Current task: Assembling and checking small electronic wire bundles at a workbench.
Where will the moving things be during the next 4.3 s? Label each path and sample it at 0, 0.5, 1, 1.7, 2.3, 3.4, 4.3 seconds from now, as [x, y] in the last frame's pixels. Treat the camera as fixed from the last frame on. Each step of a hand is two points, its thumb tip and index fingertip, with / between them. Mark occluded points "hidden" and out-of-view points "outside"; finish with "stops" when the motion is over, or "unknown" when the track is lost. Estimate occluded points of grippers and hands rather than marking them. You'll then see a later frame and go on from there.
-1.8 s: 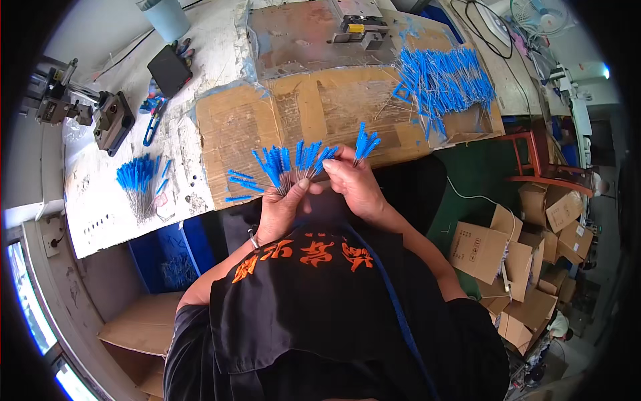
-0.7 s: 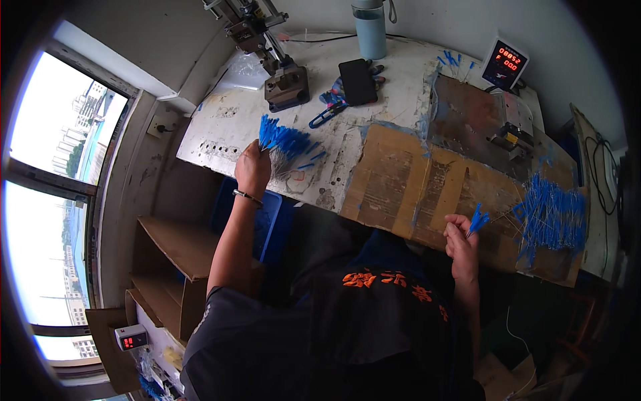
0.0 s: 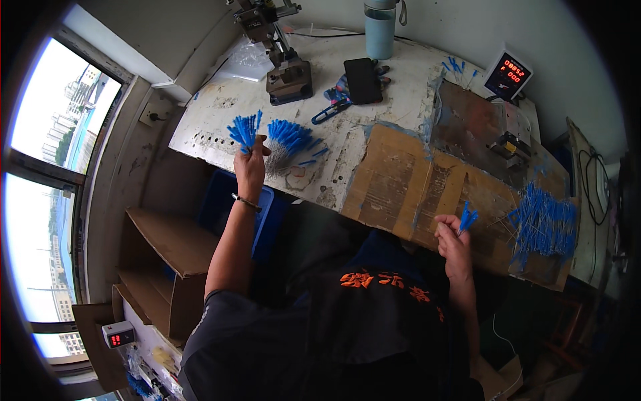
large bunch of blue-tipped wire brushes: [245, 135] [258, 144] [262, 166] [423, 246] [428, 250] [423, 238] [423, 238]
small bunch of blue-tipped wire brushes: [467, 220] [299, 132] [333, 129] [461, 257] [489, 221] [465, 249] [461, 248]
left hand: [258, 136]/[264, 138] [268, 146]/[277, 155] [283, 165]/[297, 168] [426, 268]/[429, 274] [426, 269]/[429, 275] [421, 253]/[428, 254] [422, 258]/[427, 258]
right hand: [441, 223]/[437, 219] [293, 146]/[285, 151] [320, 143]/[312, 146] [436, 253]/[430, 254] [474, 218]/[458, 212] [440, 243]/[435, 245] [439, 244]/[433, 239]

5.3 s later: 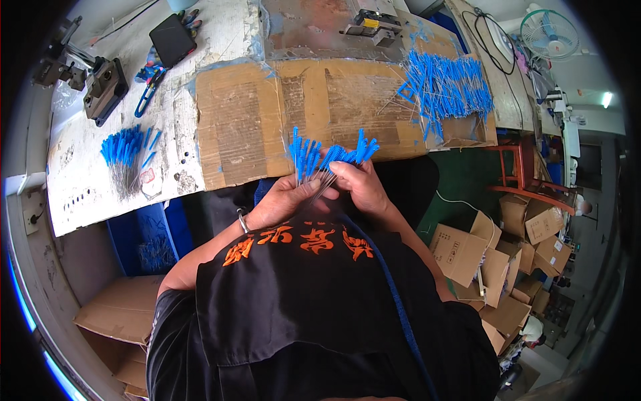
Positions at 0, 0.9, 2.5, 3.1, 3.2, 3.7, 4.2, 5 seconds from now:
large bunch of blue-tipped wire brushes: [314, 164] [316, 168] [328, 177] [279, 177] [268, 180] [249, 171] [292, 151] [297, 148]
small bunch of blue-tipped wire brushes: [364, 151] [361, 150] [396, 139] [359, 62] [320, 47] [258, 80] [307, 148] [331, 138]
single blue-tipped wire brush: hidden hidden [344, 158] [304, 83] [267, 82] hidden hidden hidden
left hand: [316, 181]/[332, 179] [313, 179]/[330, 182] [318, 189]/[328, 186] [269, 190]/[281, 194] [259, 195]/[270, 198] [245, 189]/[257, 182] [282, 182]/[279, 163] [297, 180]/[294, 159]
right hand: [334, 159]/[323, 155] [328, 165]/[326, 165] [355, 152]/[353, 147] [321, 62]/[314, 66] [279, 61]/[277, 62] [233, 114]/[236, 110] [277, 169]/[286, 163] [299, 158]/[295, 155]

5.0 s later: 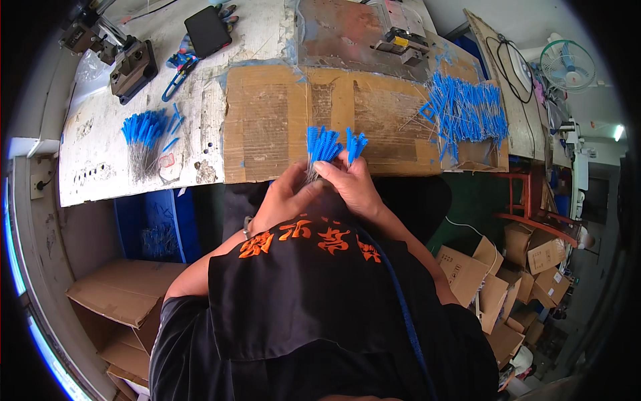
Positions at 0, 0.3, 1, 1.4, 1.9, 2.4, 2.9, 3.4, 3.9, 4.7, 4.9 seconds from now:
large bunch of blue-tipped wire brushes: [319, 153] [307, 160] [305, 155] [302, 155] [278, 148] [277, 157] [271, 163] [257, 148] [290, 159] [239, 159] [168, 176]
small bunch of blue-tipped wire brushes: [354, 147] [349, 149] [356, 146] [350, 146] [411, 99] [198, 85] [176, 124] [312, 100] [329, 151] [315, 102] [221, 113]
single blue-tipped wire brush: hidden hidden [317, 174] [333, 144] [356, 103] hidden hidden hidden hidden hidden hidden
left hand: [316, 184]/[315, 164] [312, 182]/[318, 177] [306, 173]/[318, 168] [313, 175]/[319, 171] [292, 167]/[297, 166] [285, 173]/[290, 178] [280, 176]/[286, 180] [270, 168]/[279, 165] [301, 179]/[309, 174] [249, 179]/[252, 169] [187, 185]/[190, 179]
right hand: [321, 163]/[317, 160] [319, 171]/[316, 168] [324, 159]/[323, 155] [319, 165]/[320, 160] [359, 97]/[364, 100] [195, 113]/[205, 112] [190, 132]/[188, 133] [286, 117]/[284, 116] [308, 163]/[306, 166] [291, 124]/[289, 124] [216, 133]/[226, 131]

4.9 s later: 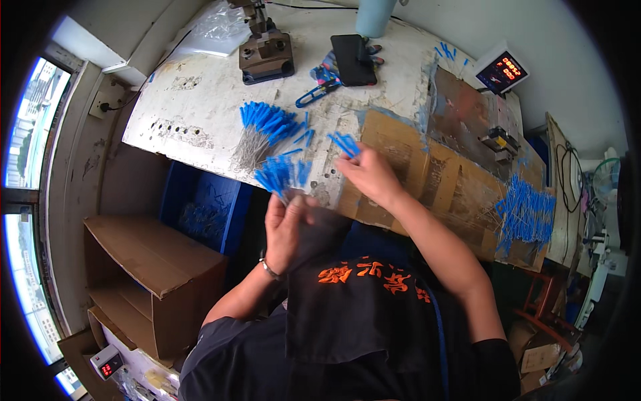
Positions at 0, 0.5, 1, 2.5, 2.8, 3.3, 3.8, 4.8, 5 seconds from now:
large bunch of blue-tipped wire brushes: [280, 181] [261, 168] [285, 177] [326, 121] [328, 121] [318, 122] [295, 134] [356, 155] [384, 169]
small bunch of blue-tipped wire brushes: [347, 146] [317, 140] [326, 136] [368, 141] [398, 152] [428, 168] [439, 193] [433, 163] [436, 179]
single blue-tipped wire brush: hidden hidden hidden [350, 164] [367, 165] [406, 168] [415, 184] [372, 173] [397, 190]
left hand: [298, 199]/[302, 194] [274, 183]/[280, 171] [292, 194]/[298, 186] [315, 142]/[311, 139] [316, 142]/[312, 139] [323, 144]/[327, 143] [305, 154]/[297, 152] [364, 178]/[362, 182] [392, 194]/[387, 200]
right hand: [338, 162]/[344, 163] [317, 156]/[327, 154] [339, 148]/[345, 146] [356, 166]/[358, 164] [380, 179]/[371, 171] [409, 191]/[407, 187] [418, 195]/[404, 195] [404, 174]/[401, 167] [406, 187]/[403, 182]

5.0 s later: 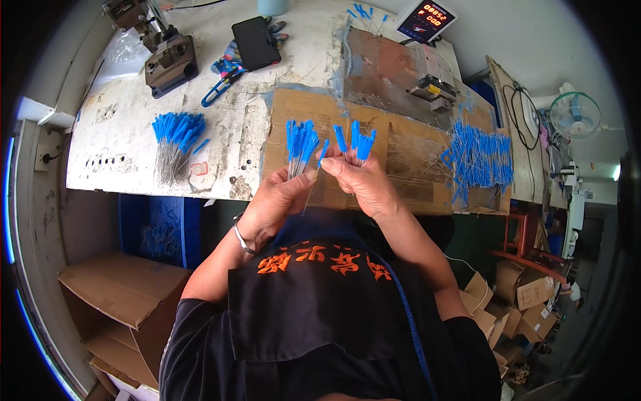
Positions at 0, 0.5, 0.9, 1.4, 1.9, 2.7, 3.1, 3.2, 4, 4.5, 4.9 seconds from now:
large bunch of blue-tipped wire brushes: [299, 147] [316, 164] [260, 162] [201, 144] [346, 184] stops
small bunch of blue-tipped wire brushes: [359, 144] [374, 155] [363, 151] [370, 166] [387, 192] [392, 196] [391, 195] [392, 195] [393, 195] [396, 196] [389, 198]
single blue-tipped wire brush: [319, 165] [341, 170] [282, 163] hidden hidden hidden hidden hidden hidden hidden hidden
left hand: [313, 172]/[310, 179] [331, 188]/[329, 190] [277, 182]/[276, 185] [216, 163]/[223, 158] [345, 204]/[353, 204] [345, 207]/[359, 206] [344, 204]/[358, 204] [343, 203]/[358, 203] [345, 206]/[358, 203] stops
right hand: [326, 161]/[323, 157] [346, 168]/[347, 171] [345, 160]/[331, 162] [352, 172]/[333, 172] [362, 193]/[355, 194] [364, 199]/[360, 196] [365, 199]/[360, 194] [367, 199]/[361, 194] [376, 194]/[362, 191] [374, 194]/[370, 198] [368, 197]/[365, 200]

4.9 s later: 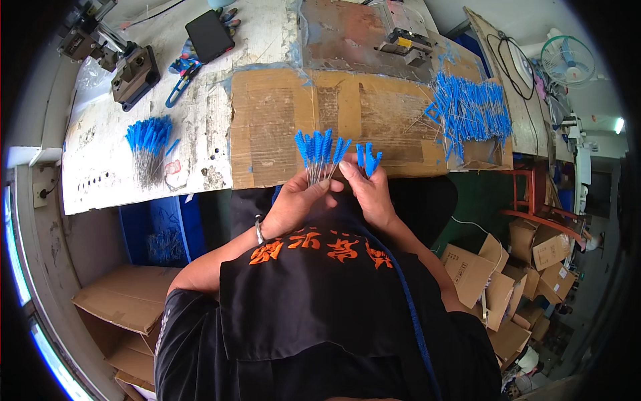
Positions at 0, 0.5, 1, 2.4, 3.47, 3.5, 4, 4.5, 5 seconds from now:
large bunch of blue-tipped wire brushes: [319, 157] [328, 159] [333, 165] [313, 171] stops
small bunch of blue-tipped wire brushes: [369, 161] [355, 168] [363, 162] [358, 160] [359, 163] [359, 164] [360, 164] stops
left hand: [325, 182]/[335, 170] [324, 188]/[324, 171] [323, 190]/[328, 191] [321, 192]/[326, 188] [321, 194]/[326, 191] [321, 194]/[326, 190] [320, 197]/[325, 192] [319, 191]/[326, 191] [319, 190]/[326, 191]
right hand: [344, 164]/[342, 167] [332, 174]/[333, 172] [334, 173]/[330, 173] [334, 171]/[333, 177] [335, 176]/[336, 182] [334, 176]/[335, 182] [336, 178]/[337, 187] [336, 176]/[333, 181] [338, 174]/[335, 175]

